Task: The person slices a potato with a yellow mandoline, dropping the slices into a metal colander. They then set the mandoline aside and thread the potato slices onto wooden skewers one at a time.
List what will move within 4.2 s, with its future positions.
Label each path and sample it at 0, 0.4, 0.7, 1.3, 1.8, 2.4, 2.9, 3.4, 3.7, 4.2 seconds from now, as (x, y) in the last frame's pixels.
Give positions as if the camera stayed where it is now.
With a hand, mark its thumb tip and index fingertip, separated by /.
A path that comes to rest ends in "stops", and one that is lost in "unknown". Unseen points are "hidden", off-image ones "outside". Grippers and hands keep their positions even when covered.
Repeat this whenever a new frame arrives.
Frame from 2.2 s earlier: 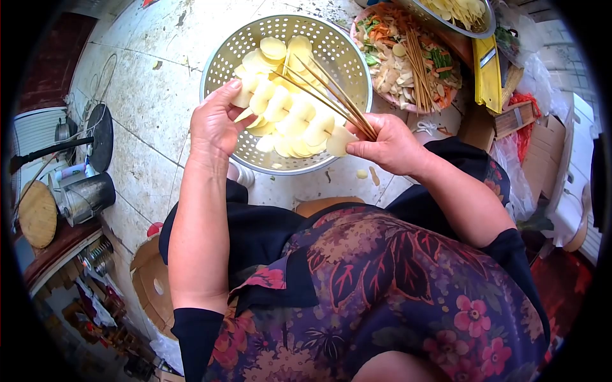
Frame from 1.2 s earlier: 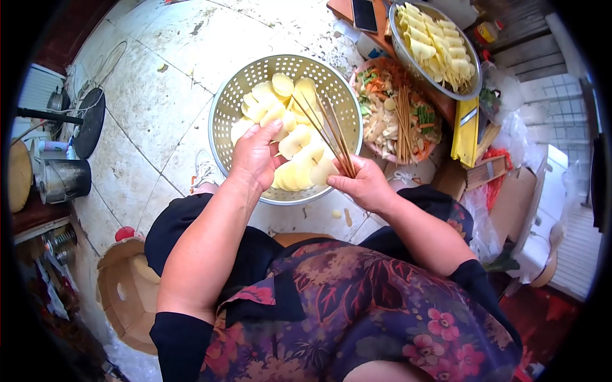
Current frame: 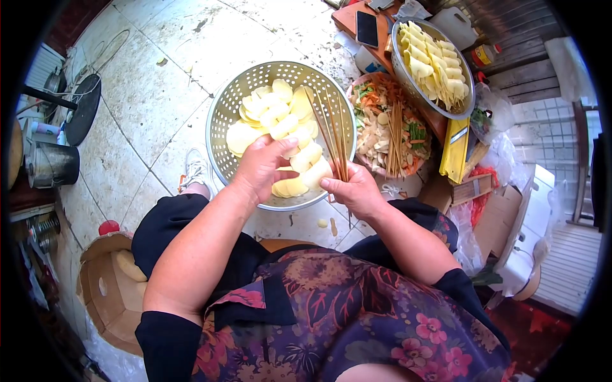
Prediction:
bunch of wooden skewers: (333, 143) (344, 134) (362, 123) (368, 129) (338, 139) (335, 144) (335, 147) (340, 145) (335, 148) (332, 154)
skewer of potato slices: (295, 144) (303, 141) (327, 123) (333, 126) stops
wooden skewer: hidden hidden hidden hidden hidden hidden (318, 135) (324, 136) (318, 144) (309, 153)
round potato slice: hidden hidden hidden hidden hidden hidden hidden hidden (294, 146) (276, 120)
left hand: (294, 138)/(294, 132) (270, 127)/(263, 122) (274, 134)/(266, 127) (285, 186)/(276, 168) (295, 183)/(291, 165) (279, 167)/(276, 163) (270, 159)/(268, 155) (303, 166)/(301, 154) (292, 145)/(289, 142) (272, 119)/(271, 108)
right hand: (322, 180)/(319, 175) (329, 168)/(329, 162) (345, 152)/(346, 148) (357, 153)/(362, 150) (341, 166)/(342, 163) (339, 171)/(338, 169) (340, 171)/(338, 170) (343, 168)/(341, 169) (343, 174)/(339, 177) (334, 181)/(335, 181)

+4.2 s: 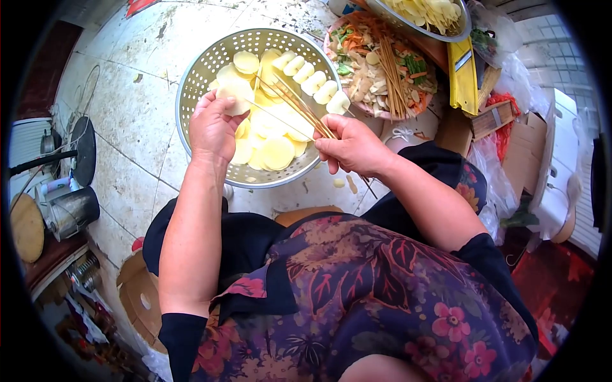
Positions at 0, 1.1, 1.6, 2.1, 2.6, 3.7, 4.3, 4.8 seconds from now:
bunch of wooden skewers: (306, 113) (305, 113) (306, 111) (308, 109) (319, 104) (309, 110) stops
wooden skewer: (279, 119) (279, 122) (278, 117) (278, 121) (281, 112) (262, 124) (262, 126) (266, 118)
round potato slice: (236, 96) (246, 103) (262, 108) (302, 134) (306, 129) (308, 145) (308, 145) (303, 138)
round potato slice: hidden hidden hidden hidden hidden (198, 99) (212, 106) (276, 125)
left hand: (230, 97)/(228, 86) (231, 98)/(233, 91) (250, 101)/(253, 97) (288, 127)/(288, 126) (269, 150)/(260, 146) (188, 100)/(187, 92) (197, 100)/(199, 94) (258, 112)/(265, 112)
right hand: (317, 143)/(318, 142) (315, 145)/(316, 143) (312, 140)/(312, 139) (309, 140)/(307, 136) (314, 134)/(315, 135) (316, 147)/(315, 148) stops

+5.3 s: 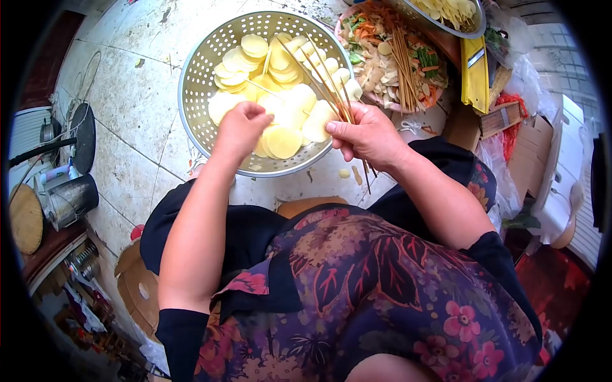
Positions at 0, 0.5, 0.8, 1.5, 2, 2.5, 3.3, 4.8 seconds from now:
bunch of wooden skewers: (330, 92) (327, 94) (323, 97) (322, 100) (321, 102) (323, 97) (328, 92) (326, 97)
wooden skewer: (284, 99) (281, 104) (274, 112) (272, 116) (271, 118) (274, 110) (285, 107) (273, 112)
round potato slice: (319, 121) (318, 124) (317, 132) (317, 136) (317, 140) (319, 132) (320, 124) (319, 133)
round potato slice: (296, 105) (295, 108) (292, 119) (292, 123) (291, 126) (295, 119) (297, 111) (296, 120)
round potato slice: hidden hidden (236, 102) (204, 87) (212, 92) (241, 95) (272, 100) (267, 108)
left hand: (270, 117)/(261, 112) (267, 137)/(263, 128) (231, 97)/(231, 94) (191, 83)/(197, 77) (198, 81)/(204, 74) (230, 85)/(237, 86) (276, 141)/(263, 131) (192, 82)/(197, 73)

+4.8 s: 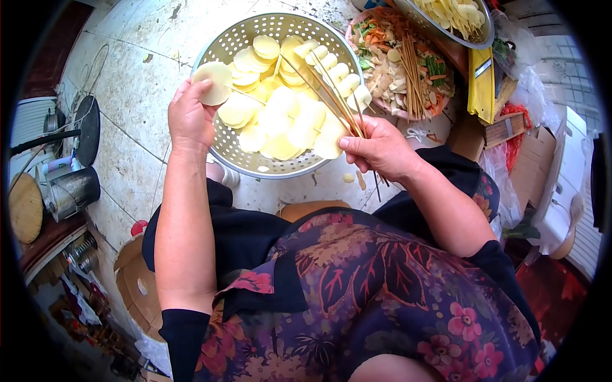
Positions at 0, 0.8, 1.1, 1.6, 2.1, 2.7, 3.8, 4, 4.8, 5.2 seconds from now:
bunch of wooden skewers: (338, 102) (336, 106) (337, 105) (352, 90) (353, 91) (339, 99) (336, 104) (335, 106) (335, 107) (358, 90)
wooden skewer: (285, 115) (284, 118) (287, 117) (304, 101) (304, 100) (286, 113) (285, 117) (285, 119) (287, 118) (307, 96)
round potato slice: (330, 138) (329, 142) (331, 141) (338, 120) (340, 121) (331, 134) (330, 139) (329, 142) (329, 141) (343, 117)
round potato slice: (307, 124) (306, 128) (308, 127) (317, 106) (318, 106) (307, 120) (306, 127) (306, 129) (307, 127) (322, 105)
round potato slice: (279, 111) (278, 114) (282, 113) (293, 96) (293, 95) (280, 109) (280, 114) (281, 117) (283, 114) (298, 90)
round potato slice: (212, 83) (227, 91) (244, 95) (271, 81) (271, 81) (255, 96) (254, 102) (255, 105) (261, 102) (279, 76)
round potato slice: hidden hidden hidden hidden hidden (214, 84) (231, 90) (232, 93) (246, 92) (265, 69)
left hand: (204, 80)/(208, 71) (211, 78)/(216, 73) (230, 82)/(238, 82) (246, 100)/(248, 97) (251, 131)/(252, 125) (203, 79)/(201, 74) (217, 81)/(222, 74) (218, 82)/(224, 78) (237, 83)/(247, 84) (238, 81)/(243, 83)
right hand: (338, 141)/(342, 143) (337, 144)/(339, 145) (338, 144)/(340, 145) (346, 126)/(345, 126) (349, 124)/(347, 124) (341, 136)/(345, 141) (338, 142)/(341, 145) (338, 145)/(339, 147) (337, 145)/(340, 146) (351, 120)/(352, 122)

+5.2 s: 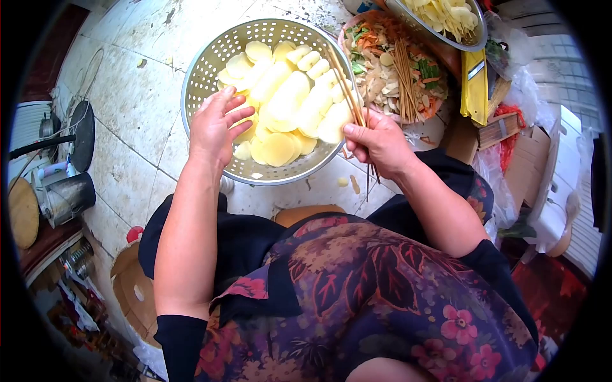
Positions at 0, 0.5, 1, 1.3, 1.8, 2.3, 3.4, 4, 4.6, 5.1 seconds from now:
bunch of wooden skewers: (350, 95) (376, 81) (379, 80) (357, 81) (358, 81) (340, 92) (306, 113) (307, 113) stops
wooden skewer: (299, 102) (333, 71) stops
wooden skewer: hidden hidden hidden hidden (335, 66) (314, 79) (278, 124) (280, 124) (279, 122) (270, 116)
round potato slice: (335, 123) (358, 97) stops
round potato slice: (314, 111) (344, 82) stops
round potato slice: (290, 96) (329, 68) stops
round potato slice: (271, 83) (316, 57) stops
round potato slice: (257, 75) (306, 48) stops
round potato slice: hidden hidden hidden hidden hidden hidden (228, 105) (245, 106) (263, 113) (249, 104)
left hand: (231, 88)/(236, 89) (251, 100)/(252, 98) (294, 123)/(287, 113) (322, 124)/(309, 104) (325, 129)/(323, 113) (284, 140)/(274, 130) (222, 99)/(222, 89) (234, 95)/(238, 92) (253, 101)/(256, 102) (238, 93)/(241, 95)
right hand: (343, 126)/(344, 128) (367, 102)/(366, 104) (378, 103)/(373, 99) (364, 111)/(357, 108) (365, 111)/(357, 109) (346, 122)/(338, 121) (318, 145)/(314, 149) (320, 144)/(317, 147) (316, 145)/(313, 147) (314, 142)/(312, 146)

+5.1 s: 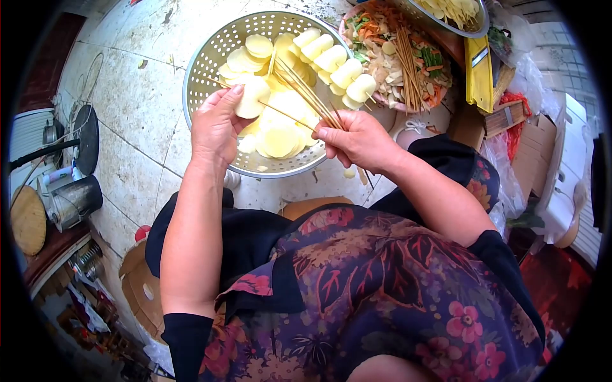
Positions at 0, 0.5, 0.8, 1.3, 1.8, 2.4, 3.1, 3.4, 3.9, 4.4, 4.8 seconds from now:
bunch of wooden skewers: (312, 99) (322, 93) (328, 93) (325, 96) (325, 100) (326, 100) (325, 98) (322, 95) (331, 90) (330, 96) (327, 98)
wooden skewer: (273, 108) (274, 100) (280, 97) (277, 107) (263, 114) (268, 110) (269, 108) (272, 105) (276, 97) (272, 106) (266, 112)
round potato slice: (251, 96) (311, 124) (317, 121) (317, 129) (315, 136) (319, 133) (317, 132) (314, 128) (317, 122) (318, 130) (317, 134)
round potato slice: hidden hidden hidden (259, 123) (200, 94) (209, 93) (250, 99) (286, 113) (292, 105) (289, 114) (288, 118)
round potato slice: hidden hidden hidden hidden hidden hidden hidden hidden hidden (224, 97) (198, 92)
left hand: (239, 86)/(243, 88) (286, 107)/(288, 110) (275, 137)/(261, 129) (256, 119)/(256, 113) (189, 88)/(195, 78) (191, 87)/(194, 79) (237, 89)/(244, 90) (273, 101)/(278, 105) (274, 138)/(260, 127) (220, 89)/(221, 84) (190, 86)/(193, 80)

